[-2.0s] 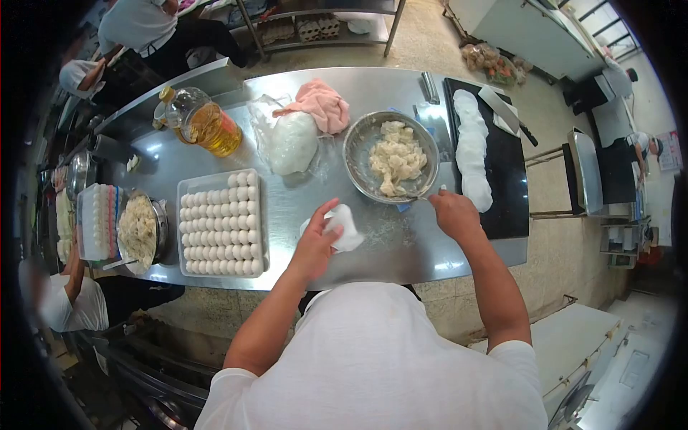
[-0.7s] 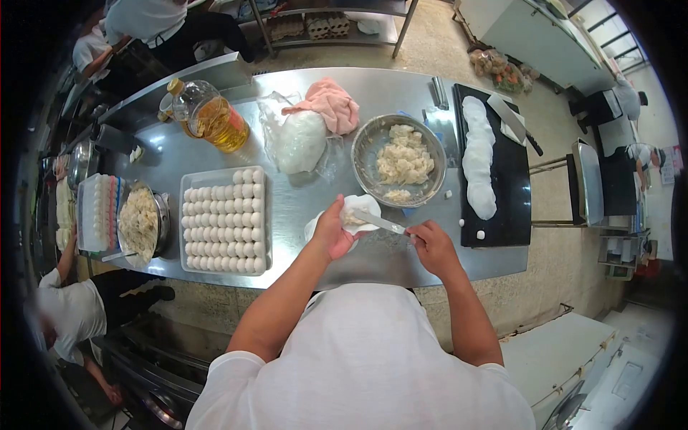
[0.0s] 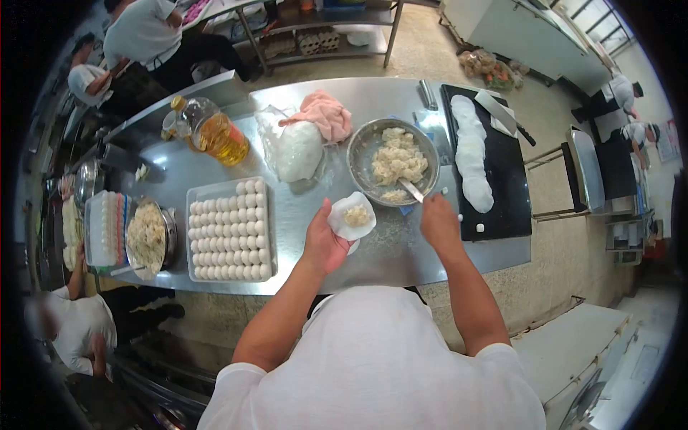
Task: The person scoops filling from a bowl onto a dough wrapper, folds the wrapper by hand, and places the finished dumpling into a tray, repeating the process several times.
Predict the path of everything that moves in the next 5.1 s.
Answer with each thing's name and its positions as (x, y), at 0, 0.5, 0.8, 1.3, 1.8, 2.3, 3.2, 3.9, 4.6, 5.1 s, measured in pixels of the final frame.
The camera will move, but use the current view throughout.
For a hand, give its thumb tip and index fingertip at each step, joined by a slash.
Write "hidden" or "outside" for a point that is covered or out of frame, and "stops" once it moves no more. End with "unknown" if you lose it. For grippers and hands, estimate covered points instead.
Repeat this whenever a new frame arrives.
flat metal filling spatula: (414, 191) (417, 207) stops
round white dumpling wrapper: (353, 216) (338, 246) (330, 282) (338, 281) (349, 273) (350, 267) (348, 256) (270, 248) (223, 192) (234, 189)
left hand: (325, 196)/(353, 197) (346, 272)/(355, 227) (358, 294)/(350, 262) (368, 296)/(356, 258) (369, 293)/(361, 260) (361, 281)/(356, 251) (345, 263)/(346, 238) (255, 251)/(263, 220) (219, 203)/(210, 183) (226, 198)/(220, 176)
right hand: (430, 212)/(430, 207) (364, 251)/(378, 222) (363, 292)/(374, 273) (372, 286)/(377, 276) (370, 266)/(376, 257) (372, 273)/(370, 265) (355, 253)/(357, 246) (270, 258)/(256, 237) (226, 190)/(218, 184) (237, 190)/(228, 179)

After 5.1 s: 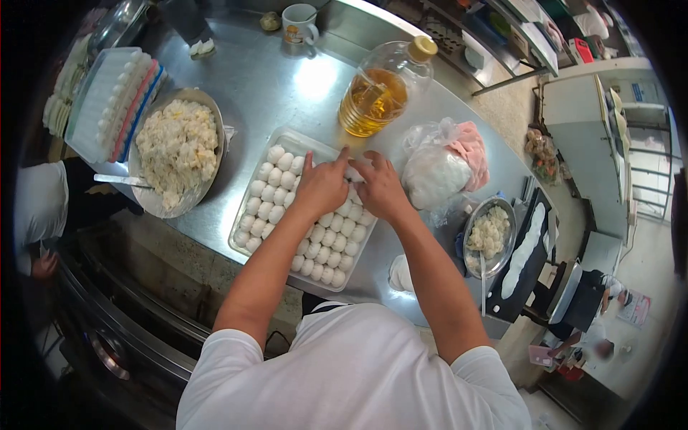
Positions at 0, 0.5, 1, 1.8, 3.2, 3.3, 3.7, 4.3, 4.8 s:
flat metal filling spatula: (483, 283) (483, 283) (483, 283) (483, 283) (483, 283) (483, 283) (484, 270) (479, 272) (487, 263)
round white dumpling wrapper: hidden hidden hidden (408, 269) (439, 283) (447, 292) (457, 297) (456, 287) (457, 275)
left hand: (341, 179)/(345, 144) (352, 184)/(361, 150) (394, 280)/(403, 262) (386, 274)/(397, 257) (413, 296)/(417, 283) (425, 297)/(426, 286) (448, 276)/(464, 278) (460, 290)/(458, 275) (462, 273)/(453, 271)
right hand: (360, 179)/(356, 158) (426, 288)/(430, 285) (401, 276)/(410, 272) (408, 272)/(411, 267) (452, 284)/(457, 279) (458, 289)/(462, 283) (479, 287)/(491, 277) (497, 286)/(494, 284) (504, 280)/(501, 278)

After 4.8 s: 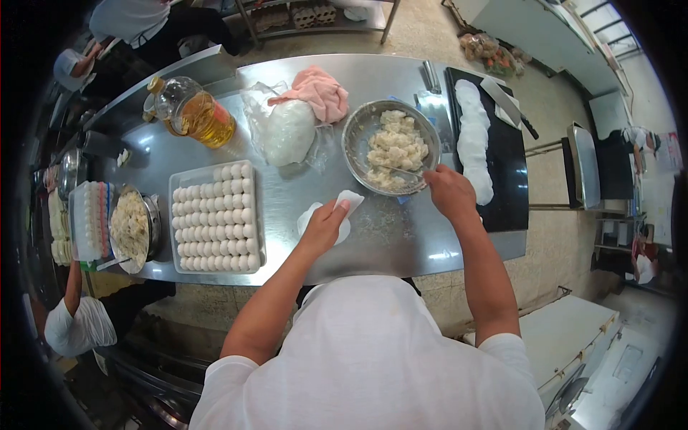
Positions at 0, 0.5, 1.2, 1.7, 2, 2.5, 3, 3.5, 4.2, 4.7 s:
flat metal filling spatula: (414, 174) (410, 186) (407, 192) (386, 213) (412, 181) (401, 186) (397, 189) (398, 206) (394, 219) (406, 204)
left hand: (344, 197)/(350, 203) (341, 185)/(351, 191) (329, 175)/(350, 179) (333, 182)/(360, 187) (327, 180)/(347, 183) (333, 177)/(353, 181) (335, 175)/(355, 179) (338, 179)/(362, 185) (336, 184)/(361, 189) (314, 187)/(343, 188)
right hand: (434, 179)/(431, 179) (431, 190)/(428, 190) (426, 200)/(420, 193) (419, 219)/(414, 215) (431, 190)/(427, 187) (424, 192)/(420, 188) (423, 198)/(418, 194) (426, 220)/(421, 215) (418, 232)/(415, 227) (429, 225)/(427, 220)

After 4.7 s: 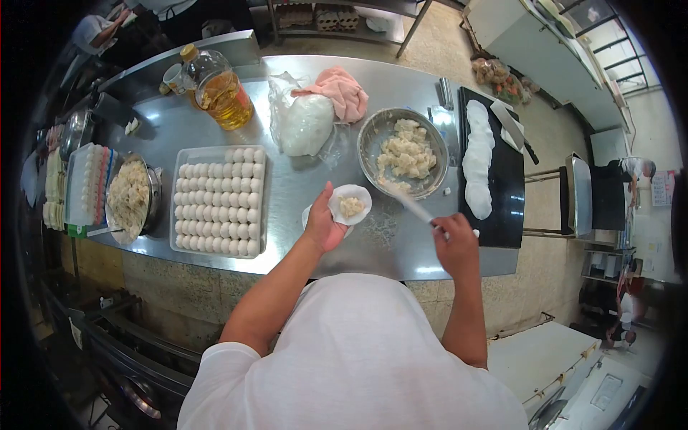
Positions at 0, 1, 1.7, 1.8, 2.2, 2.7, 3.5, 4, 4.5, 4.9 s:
round white dumpling wrapper: (350, 204) (359, 261) (357, 266) (358, 270) (360, 266) (372, 260) (376, 250) (390, 249) (373, 237) (299, 228)
left hand: (327, 180)/(355, 184) (373, 298)/(375, 242) (380, 292)/(384, 250) (380, 296)/(384, 255) (381, 277)/(385, 237) (383, 274)/(388, 247) (386, 266)/(389, 240) (382, 255)/(383, 233) (365, 253)/(373, 229) (286, 228)/(294, 187)
right hand: (434, 228)/(432, 222) (386, 279)/(409, 253) (395, 273)/(405, 258) (394, 275)/(402, 263) (393, 270)/(398, 261) (398, 258)/(408, 251) (393, 255)/(397, 245) (395, 252)/(401, 243) (378, 245)/(385, 241) (301, 248)/(292, 212)

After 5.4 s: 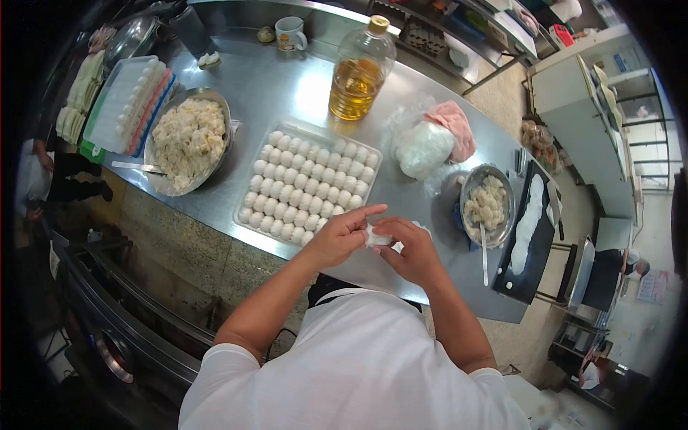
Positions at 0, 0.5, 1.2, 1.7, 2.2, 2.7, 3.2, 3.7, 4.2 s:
round white dumpling wrapper: (377, 235) (325, 137) (324, 140) hidden hidden hidden hidden hidden hidden
bunch of overlapping white dough wrappers: (534, 198) (534, 198) (534, 198) (534, 198) (534, 198) (534, 198) (534, 198) (534, 198) (526, 187)
left hand: (365, 237)/(382, 206) (317, 149)/(313, 121) (321, 152)/(326, 133) (384, 203)/(397, 183) (482, 276)/(500, 266) (528, 273)/(540, 260) (534, 230)/(539, 215) (532, 215)/(531, 214) (530, 214)/(528, 213)
right hand: (378, 246)/(376, 228) (333, 140)/(329, 125) (378, 184)/(379, 162) (473, 273)/(477, 265) (518, 268)/(519, 263) (540, 233)/(538, 230) (540, 234)/(538, 233) (537, 229)/(536, 228) (532, 182)/(538, 174)

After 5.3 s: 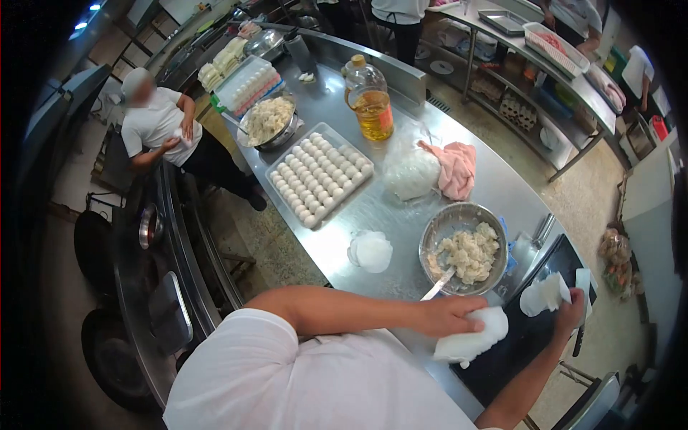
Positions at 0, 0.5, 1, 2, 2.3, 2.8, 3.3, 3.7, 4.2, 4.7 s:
round white dumpling wrapper: hidden hidden hidden hidden hidden (366, 244) (368, 246) (370, 246) (381, 260) (353, 247)
bunch of overlapping white dough wrappers: (473, 334) (364, 139) (247, 79) stops
bunch of overlapping white dough wrappers: (544, 296) (525, 352) (391, 278) (337, 247) (328, 193) (301, 168) stops
left hand: (479, 329)/(481, 321) (297, 99)/(305, 92) (273, 76)/(280, 72) (330, 232)/(341, 230) (309, 171)/(316, 163) (317, 207)/(324, 208) (331, 219)/(337, 222) (330, 218)/(337, 222) (341, 225)/(347, 229) (365, 215)/(379, 242)
right hand: (565, 294)/(567, 288) (557, 356)/(559, 355) (416, 282)/(432, 289) (384, 266)/(386, 261) (372, 252)/(377, 250) (359, 248)/(365, 252) (365, 242)/(373, 246) (369, 246)/(375, 246) (389, 271)/(397, 270) (377, 254)/(388, 245)

